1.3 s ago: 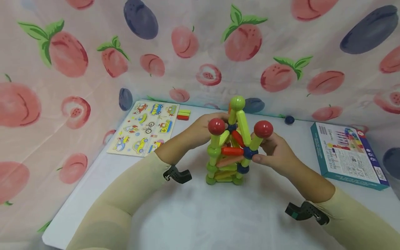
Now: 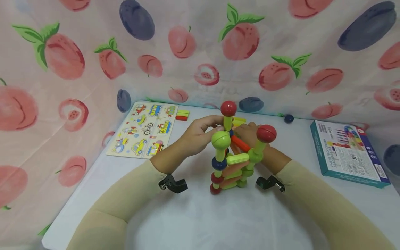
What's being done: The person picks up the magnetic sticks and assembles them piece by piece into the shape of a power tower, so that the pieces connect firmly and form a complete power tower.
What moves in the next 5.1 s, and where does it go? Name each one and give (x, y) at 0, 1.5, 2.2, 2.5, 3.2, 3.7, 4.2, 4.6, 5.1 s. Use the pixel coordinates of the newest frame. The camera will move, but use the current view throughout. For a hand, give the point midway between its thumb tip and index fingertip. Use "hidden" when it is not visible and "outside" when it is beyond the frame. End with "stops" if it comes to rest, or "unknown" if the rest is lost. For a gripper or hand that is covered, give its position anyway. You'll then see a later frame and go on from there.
magnetic stick-and-ball tower: (234, 157) (234, 157) (233, 158) (230, 158) (240, 168) stops
long peach magnetic stick: hidden hidden hidden (237, 129) hidden hidden (258, 125) (250, 137) (247, 139)
left hand: (226, 125) (228, 126) (226, 131) (214, 146) (212, 153) (227, 131) (229, 134) stops

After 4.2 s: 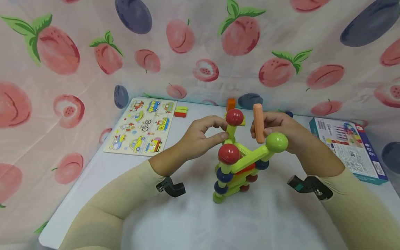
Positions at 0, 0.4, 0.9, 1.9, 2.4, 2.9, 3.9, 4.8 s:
magnetic stick-and-ball tower: (239, 167) (239, 166) (239, 166) (237, 146) stops
long peach magnetic stick: (258, 123) (250, 135) (247, 137) (244, 116) (244, 116) (244, 116) (244, 116) hidden
short red magnetic stick: (180, 115) (180, 115) (180, 115) (180, 115) (181, 118) (239, 83) (230, 114) (230, 114)
left hand: (228, 132) (229, 132) (230, 133) (209, 118) (183, 117) (240, 85) (233, 99) (215, 135)
right hand: (255, 131) (250, 145) (253, 145) (259, 130) stops

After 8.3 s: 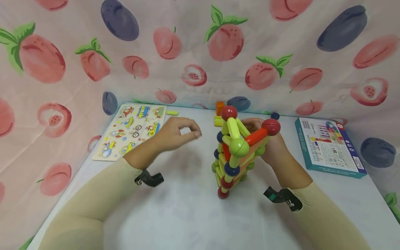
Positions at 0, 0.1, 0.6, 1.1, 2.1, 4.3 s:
magnetic stick-and-ball tower: (235, 155) (235, 155) (235, 155) (237, 154) (237, 153) (232, 140)
short lime-green magnetic stick: (173, 113) (173, 114) (176, 115) (255, 94) (254, 109) (254, 109)
left hand: (201, 135) (188, 120) (177, 114) (250, 96) (225, 118) (220, 127)
right hand: (249, 122) (256, 125) (261, 140) (262, 140) (260, 143) (241, 138)

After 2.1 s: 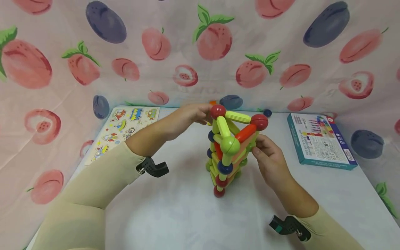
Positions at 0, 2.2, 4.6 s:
magnetic stick-and-ball tower: (229, 151) (225, 139) (225, 138)
left hand: (216, 117) (213, 126) (213, 101)
right hand: (251, 141) (234, 136) (244, 107)

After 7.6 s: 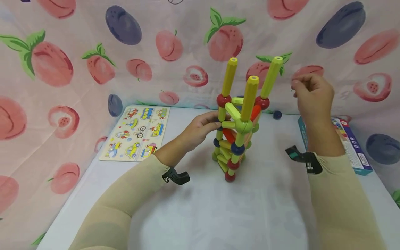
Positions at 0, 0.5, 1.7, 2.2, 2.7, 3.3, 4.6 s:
long yellow magnetic stick: (229, 77) (229, 77) (230, 77) (234, 88) (233, 91) (232, 92) (236, 83)
long lime-green magnetic stick: (271, 78) (271, 78) (271, 78) (262, 80) (257, 82) stops
dark blue magnetic ball: (277, 115) (276, 116) (238, 51) (253, 58) (255, 61) stops
left hand: (224, 120) (222, 118) (236, 70) (251, 60) (253, 63) (252, 62) (244, 59)
right hand: (293, 81) (275, 117) (242, 37) (261, 75) unknown

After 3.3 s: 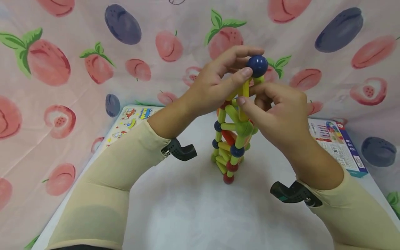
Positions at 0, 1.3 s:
long yellow magnetic stick: (233, 94) (237, 86)
left hand: (254, 65) (245, 62)
right hand: (245, 97) (261, 93)

